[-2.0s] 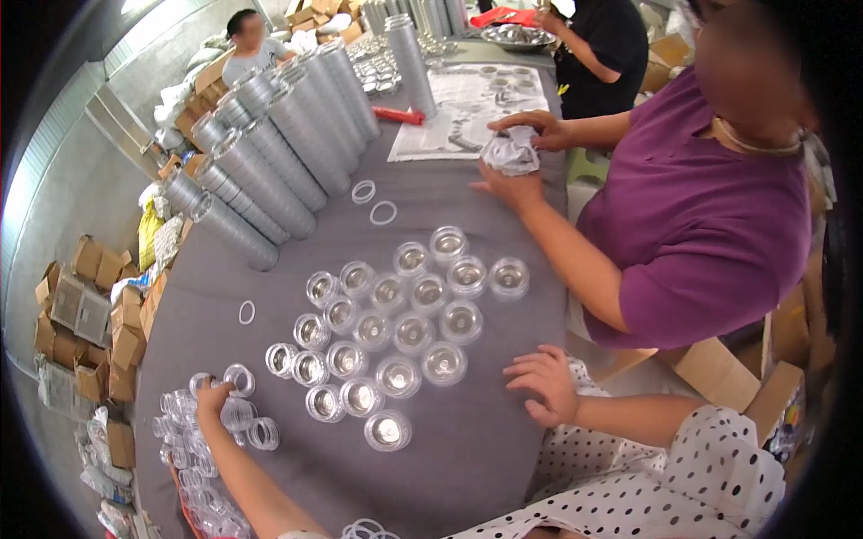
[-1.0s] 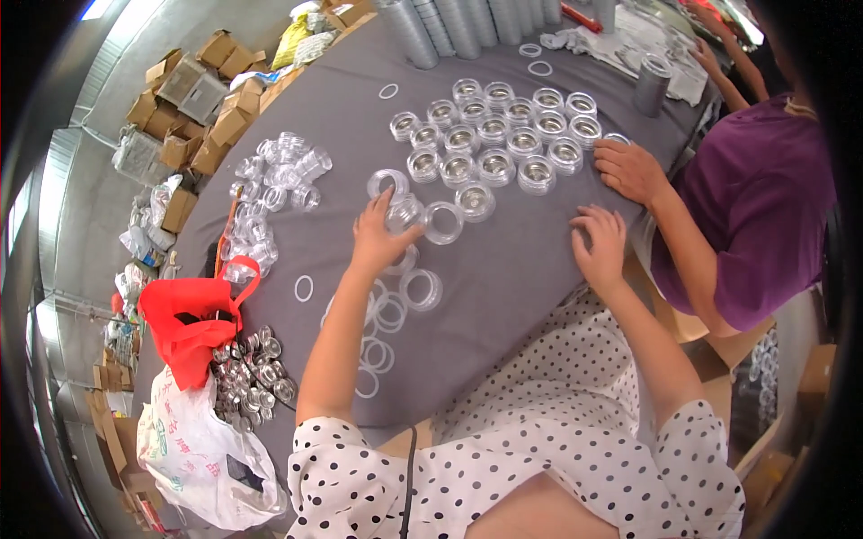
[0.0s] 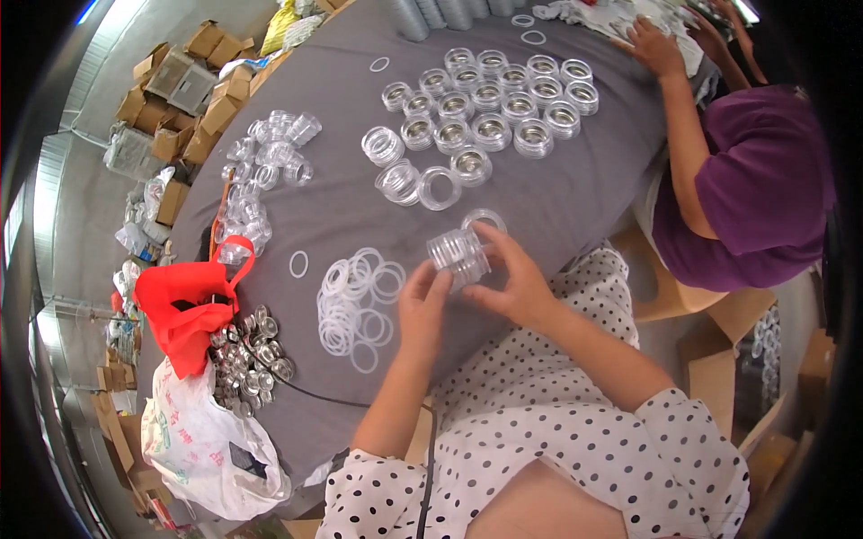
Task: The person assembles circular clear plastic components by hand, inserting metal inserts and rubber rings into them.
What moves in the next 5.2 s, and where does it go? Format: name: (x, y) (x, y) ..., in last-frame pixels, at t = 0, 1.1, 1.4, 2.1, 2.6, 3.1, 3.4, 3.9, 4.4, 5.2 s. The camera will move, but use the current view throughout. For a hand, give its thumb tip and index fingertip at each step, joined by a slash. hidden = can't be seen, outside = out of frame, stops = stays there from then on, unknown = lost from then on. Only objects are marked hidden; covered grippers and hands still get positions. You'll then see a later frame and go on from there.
clear plastic ring: (449, 255) (436, 284) (439, 273) stops
clear plastic ring: (468, 257) (539, 249) (535, 227) (524, 228) stops
clear plastic ring: (438, 187) (438, 187) (438, 187) (442, 184) (432, 219) (427, 227) stops
clear plastic ring: (394, 185) (394, 185) (394, 185) (394, 185) (394, 185) (373, 181) (361, 218) (364, 217) (364, 216) (395, 219)
clear plastic ring: (405, 179) (405, 179) (405, 179) (405, 179) (405, 179) (405, 179) (405, 179) (405, 177) (386, 187) (432, 188)
clear plastic ring: (379, 143) (379, 143) (379, 143) (379, 143) (379, 143) (379, 143) (379, 143) (379, 143) (379, 143) (349, 158)
left hand: (438, 271)/(438, 256) (399, 285)/(420, 292) (413, 261)/(416, 256) (464, 223)/(455, 198) (411, 230)/(406, 220) (359, 187)/(355, 179) (339, 226)/(336, 217) (412, 188)/(406, 177) (367, 203)/(352, 188) (342, 163)/(339, 157)
right hand: (467, 296)/(477, 226) (571, 230)/(539, 210) (528, 246)/(532, 200) (512, 244)/(516, 205) (511, 244)/(515, 207) stops

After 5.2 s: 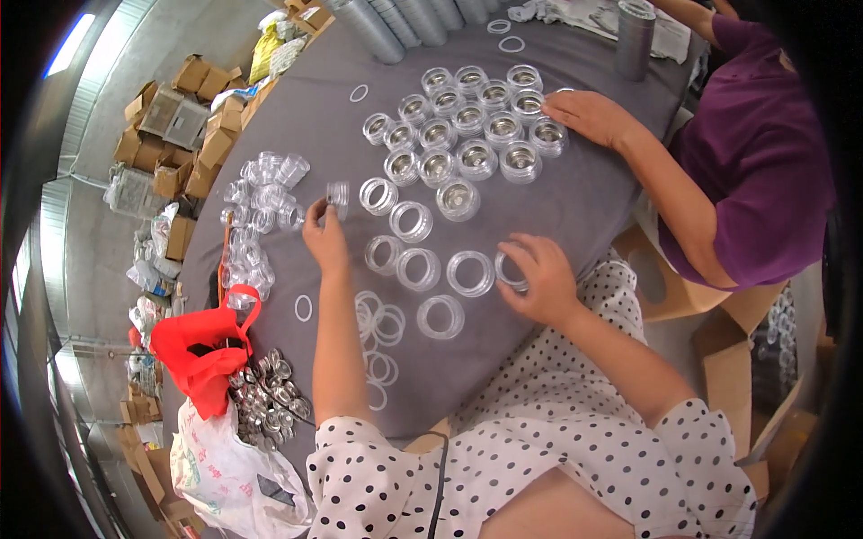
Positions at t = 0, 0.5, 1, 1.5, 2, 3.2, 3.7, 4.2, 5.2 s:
clear plastic ring: (337, 199) (349, 219) (364, 243) stops
clear plastic ring: hidden hidden hidden hidden hidden hidden (297, 278) (356, 332) (426, 350)
left hand: (331, 206)/(328, 199) (392, 208)/(364, 185) (451, 318)/(414, 252) (316, 310)/(285, 300) (241, 242)/(222, 249) (312, 259)/(299, 251) (288, 280)/(286, 281) (377, 343)/(367, 343) (380, 322)/(377, 312)
right hand: (506, 282)/(507, 246) (505, 284)/(506, 248) (506, 270)/(510, 232) (525, 254)/(523, 222) (543, 258)/(542, 227) (518, 261)/(518, 230) (515, 267)/(518, 232) stops

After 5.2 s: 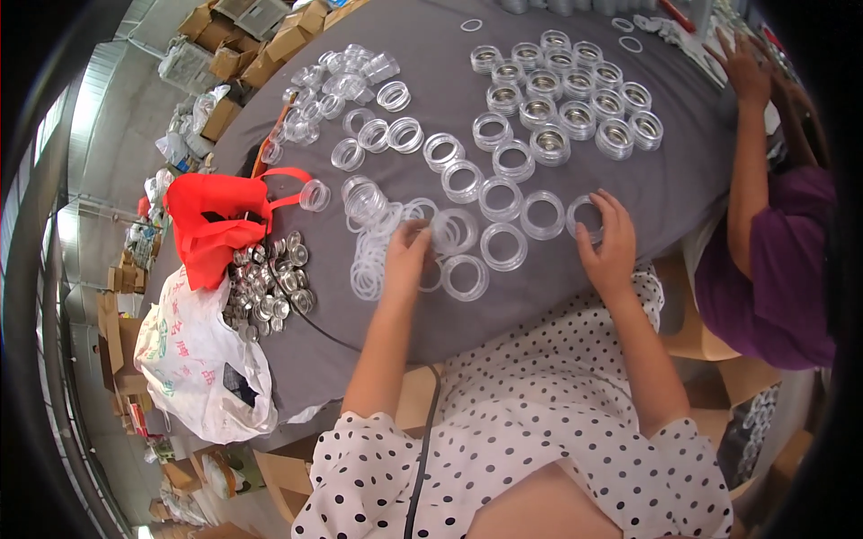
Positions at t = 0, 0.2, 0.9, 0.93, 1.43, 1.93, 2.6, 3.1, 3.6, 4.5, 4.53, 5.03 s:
clear plastic ring: (503, 247) (503, 247) (532, 223) stops
clear plastic ring: (500, 198) (500, 198) (517, 176) stops
clear plastic ring: (454, 230) (445, 222) (490, 204) stops
clear plastic ring: (465, 278) (465, 278) (496, 249) stops
clear plastic ring: (361, 197) (361, 197) (361, 197) (361, 197) (386, 182) (412, 192) (425, 180) stops
clear plastic ring: hidden hidden hidden hidden (405, 189) (448, 222) (448, 222) (415, 218) (454, 202) stops
clear plastic ring: hidden hidden hidden hidden (355, 178) (355, 178) (355, 178) (355, 178) (355, 178) (390, 172) stops
clear plastic ring: (314, 195) (314, 195) (314, 195) (314, 195) (314, 195) (314, 195) (314, 195) (314, 195) (314, 195) (314, 195) (314, 195) (330, 188)
left hand: (432, 232)/(430, 223) (451, 266)/(421, 221) (510, 273)/(489, 197) (511, 272)/(495, 196) (397, 203)/(379, 186) (392, 182)/(394, 182) (416, 192)/(412, 179) (392, 224)/(389, 212) (429, 219)/(423, 199) (378, 170)/(385, 174) (376, 170)/(383, 174) (332, 197)/(322, 189)

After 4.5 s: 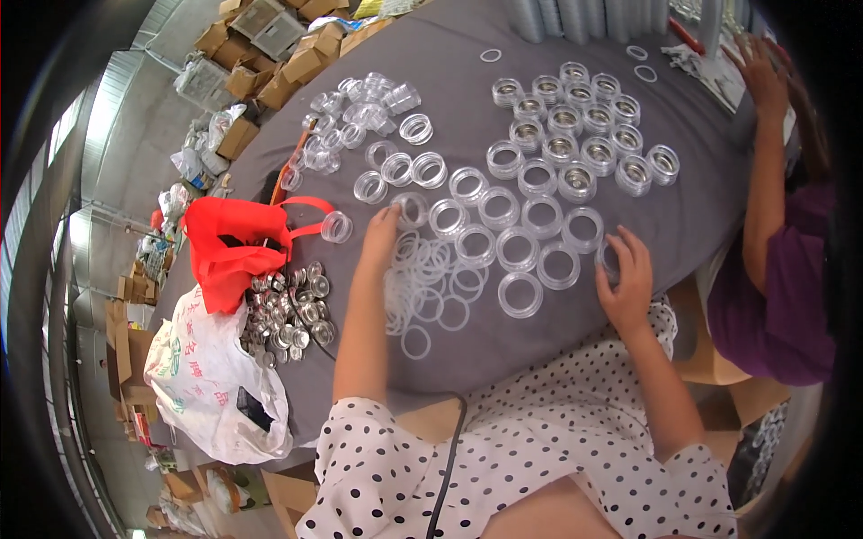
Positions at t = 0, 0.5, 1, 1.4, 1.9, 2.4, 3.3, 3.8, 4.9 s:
clear plastic ring: (336, 226) (350, 220) (386, 220) (386, 220) (386, 220) hidden hidden hidden hidden
clear plastic ring: (369, 187) (369, 187) (372, 187) (364, 197) (362, 211) (357, 211) (357, 211) hidden hidden
left hand: (396, 205)/(403, 208) (352, 229)/(341, 220) (370, 204)/(366, 198) (362, 192)/(356, 188) (346, 206)/(346, 197) (390, 175)/(387, 166) (412, 161)/(411, 150) (400, 175)/(390, 165) (364, 228)/(348, 213)

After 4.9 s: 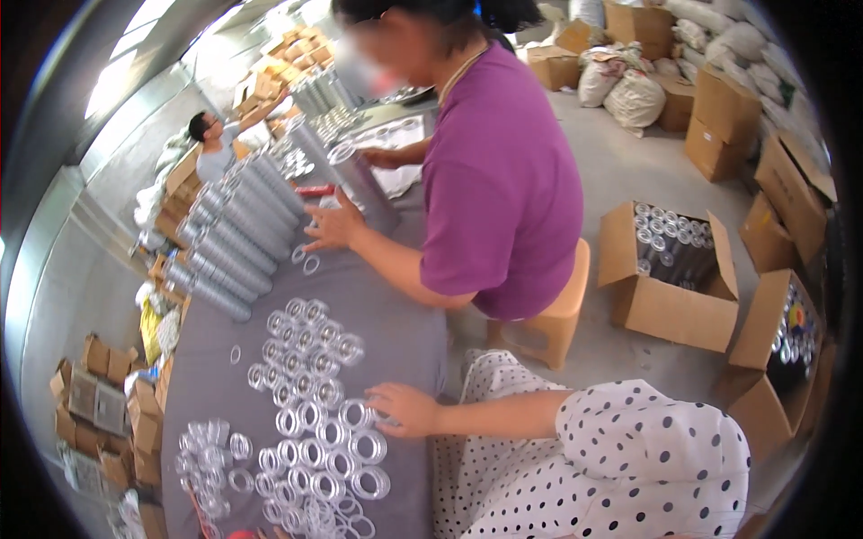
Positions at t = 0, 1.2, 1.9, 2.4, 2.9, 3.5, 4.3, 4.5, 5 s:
round metal insert: hidden outside hidden hidden (345, 489) (342, 496) (369, 484) stops
round metal insert: hidden outside hidden hidden (379, 485) (420, 427) (416, 453) (413, 455) (408, 459)
left hand: (276, 531)/(258, 530) outside outside (366, 501)/(345, 495) (358, 499)/(342, 492) (351, 508)/(342, 503) (389, 500)/(375, 482) stops
right hand: (381, 425)/(369, 404) (387, 413)/(369, 398) (378, 419)/(364, 395) (342, 487)/(335, 497) (365, 464)/(357, 478) (417, 407)/(406, 416) (408, 435)/(399, 446) (404, 437)/(396, 448) (401, 442)/(392, 450)

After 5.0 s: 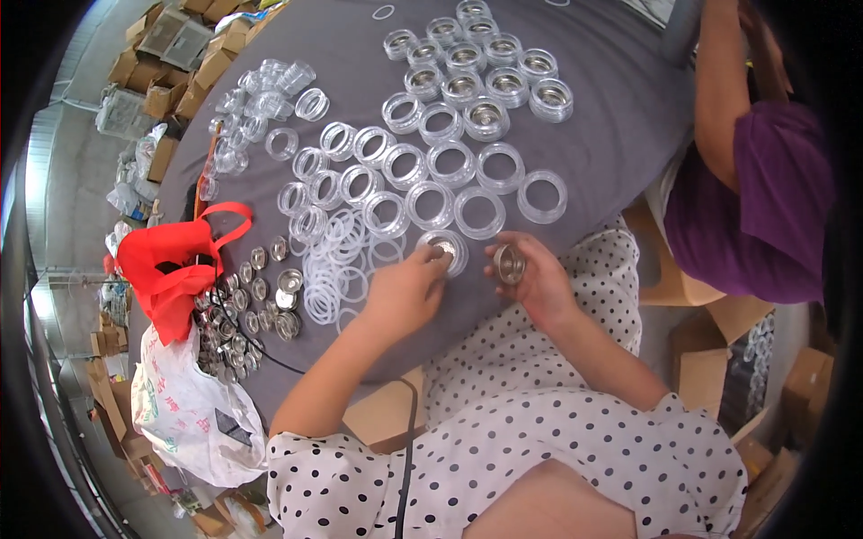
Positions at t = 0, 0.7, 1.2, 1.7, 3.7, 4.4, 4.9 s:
round metal insert: (508, 264) (474, 244) (385, 214) (387, 221) hidden hidden hidden
left hand: (436, 285)/(449, 259) (456, 271)/(467, 253) (391, 243)/(391, 223) (383, 252)/(393, 224) (274, 260)/(261, 248) (450, 275)/(450, 241) (358, 266)/(334, 244)
right hand: (522, 241)/(502, 238) (519, 237)/(496, 226) (520, 245)/(499, 226) (521, 251)/(499, 232) (507, 241)/(489, 221) (530, 250)/(510, 245) (507, 262)/(510, 244)

